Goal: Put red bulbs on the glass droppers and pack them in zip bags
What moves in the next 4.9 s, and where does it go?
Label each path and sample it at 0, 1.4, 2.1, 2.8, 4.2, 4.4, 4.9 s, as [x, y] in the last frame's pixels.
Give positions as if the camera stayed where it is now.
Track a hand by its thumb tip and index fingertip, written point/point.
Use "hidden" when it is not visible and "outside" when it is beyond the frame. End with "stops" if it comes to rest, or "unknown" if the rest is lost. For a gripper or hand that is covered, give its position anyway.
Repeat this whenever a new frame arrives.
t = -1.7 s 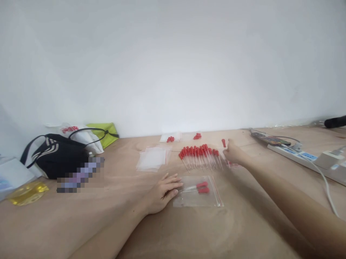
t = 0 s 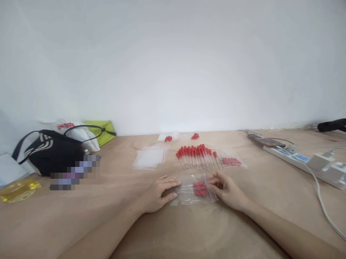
glass dropper with red bulb: [217, 160] [227, 169] [220, 175] [205, 182] [193, 186] stops
glass dropper with red bulb: hidden hidden hidden [212, 158] [217, 151] [225, 158] [219, 169]
right hand: [207, 185]/[209, 183] [224, 164]/[230, 159] [217, 169]/[222, 167] [205, 183]/[208, 182] [212, 153]/[213, 145] [223, 159]/[227, 147] [219, 166]/[226, 163]

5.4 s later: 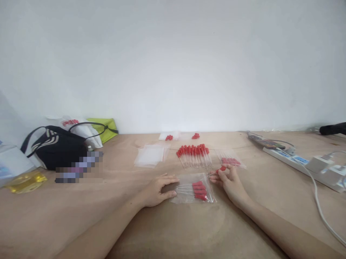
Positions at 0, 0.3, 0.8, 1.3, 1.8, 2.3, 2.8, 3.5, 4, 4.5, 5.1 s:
clear zip bag: [193, 189] [194, 187] [194, 184] [196, 182] [198, 181] [209, 161] [230, 156] stops
clear zip bag: hidden hidden hidden hidden hidden [151, 154] [151, 154] [166, 169] [182, 182] [187, 183] [187, 184]
glass dropper with red bulb: [217, 172] [204, 178] hidden hidden hidden hidden hidden hidden hidden hidden hidden
glass dropper with red bulb: hidden hidden hidden hidden hidden hidden [209, 156] [207, 154] [205, 153] [215, 169] [216, 168]
left hand: [176, 195]/[182, 181] [177, 194]/[183, 181] [178, 194]/[184, 179] [180, 186]/[187, 177] [181, 189]/[187, 179] [166, 166]/[168, 162] [160, 158]/[158, 157] [179, 169]/[177, 173] [182, 195]/[187, 184] [186, 194]/[191, 182] [187, 194]/[191, 183]
right hand: [218, 168]/[222, 167] [208, 176]/[211, 175] [204, 175]/[205, 170] [204, 174]/[203, 172] [207, 165]/[210, 175] [221, 154]/[224, 160] [236, 156]/[242, 155] [203, 154]/[205, 149] [204, 154]/[206, 146] [214, 169]/[210, 165] [209, 169]/[218, 166]

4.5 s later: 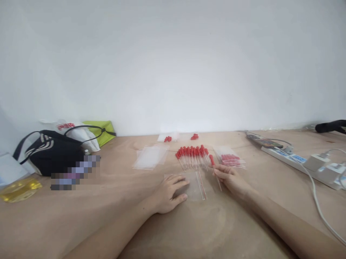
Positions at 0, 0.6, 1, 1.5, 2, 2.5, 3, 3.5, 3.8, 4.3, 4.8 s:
clear zip bag: [187, 186] [187, 186] [187, 186] [187, 186] [187, 186] [187, 184] [192, 185] [192, 186] [194, 186] stops
glass dropper with red bulb: [215, 170] [216, 170] [215, 171] [210, 175] [204, 179] [200, 182] [199, 184] [196, 185] [195, 187] stops
right hand: [213, 171]/[210, 166] [209, 171]/[217, 167] [212, 167]/[216, 166] [208, 173]/[210, 173] [209, 173]/[208, 172] [203, 183]/[202, 181] [207, 183]/[204, 178] [204, 182]/[205, 190] [204, 187]/[208, 189] [206, 154]/[206, 153] [205, 143]/[205, 146]

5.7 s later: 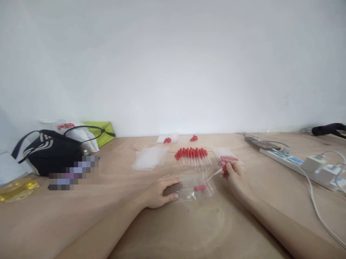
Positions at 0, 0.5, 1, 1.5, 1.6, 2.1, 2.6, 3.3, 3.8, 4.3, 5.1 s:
glass dropper with red bulb: [218, 172] [220, 172] [202, 179] [196, 184] [195, 184] [196, 187] [196, 187] [196, 187] hidden hidden hidden
glass dropper with red bulb: hidden hidden hidden hidden hidden hidden [198, 156] [219, 169] [207, 176] [195, 183] [194, 184]
left hand: [177, 198]/[183, 181] [177, 197]/[182, 181] [177, 196]/[182, 181] [178, 197]/[183, 181] [178, 198]/[183, 181] [178, 197]/[185, 187] [177, 198]/[185, 188] [178, 198]/[185, 188] [178, 198]/[183, 179] [178, 198]/[184, 180] [178, 199]/[185, 188]
right hand: [226, 162]/[224, 162] [228, 162]/[226, 163] [210, 174]/[210, 173] [203, 180]/[204, 184] [203, 181]/[204, 185] [209, 167]/[210, 168] [197, 156]/[198, 150] [218, 167]/[225, 161] [211, 171]/[216, 170] [202, 181]/[201, 187] [207, 160]/[206, 158]

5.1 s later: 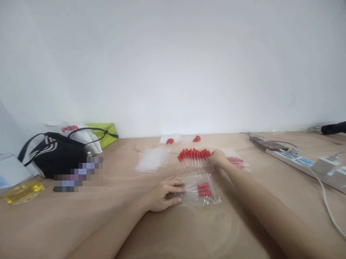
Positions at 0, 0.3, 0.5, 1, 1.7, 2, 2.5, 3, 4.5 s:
glass dropper with red bulb: [212, 158] [214, 158] [222, 166] [207, 179] [197, 184] [196, 183] [196, 183] [196, 183] hidden
glass dropper with red bulb: hidden hidden hidden hidden hidden hidden [211, 158] [217, 156] [212, 181]
left hand: [181, 201]/[189, 190] [181, 201]/[189, 188] [181, 202]/[188, 188] [181, 201]/[187, 183] [181, 201]/[188, 184] [181, 200]/[189, 189] unknown
right hand: [211, 161]/[209, 158] [213, 158]/[213, 153] [218, 165]/[223, 153] [214, 172]/[215, 173] [206, 180]/[209, 183] [215, 172]/[214, 171] [210, 156]/[212, 151] [216, 155]/[223, 144] [214, 179]/[219, 177]

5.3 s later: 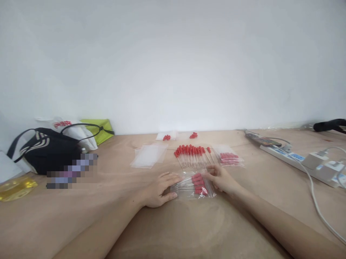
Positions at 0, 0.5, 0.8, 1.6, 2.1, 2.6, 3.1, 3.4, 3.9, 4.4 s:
clear zip bag: [194, 185] [208, 160] [226, 155] stops
clear zip bag: hidden [149, 154] [149, 155] [158, 168] [166, 177] [178, 184] [180, 184] [179, 182] [177, 183] [186, 184]
glass dropper with red bulb: [211, 155] [211, 155] [211, 155] [209, 155] [210, 143] [210, 172] [209, 169] [203, 173] [193, 182] [190, 188]
left hand: [176, 196]/[185, 180] [160, 167]/[161, 160] [154, 165]/[153, 159] [167, 173]/[165, 174] [161, 191]/[169, 180] [180, 199]/[188, 189] [180, 200]/[188, 188] [178, 194]/[186, 179] [178, 192]/[186, 179] [176, 195]/[182, 183]
right hand: [202, 172]/[204, 171] [222, 152]/[221, 156] [232, 150]/[233, 152] [210, 154]/[211, 155] [210, 147]/[210, 146] [207, 168]/[214, 160] [208, 164]/[218, 161] [204, 169]/[210, 168] [196, 184]/[200, 181] [199, 186]/[196, 188]

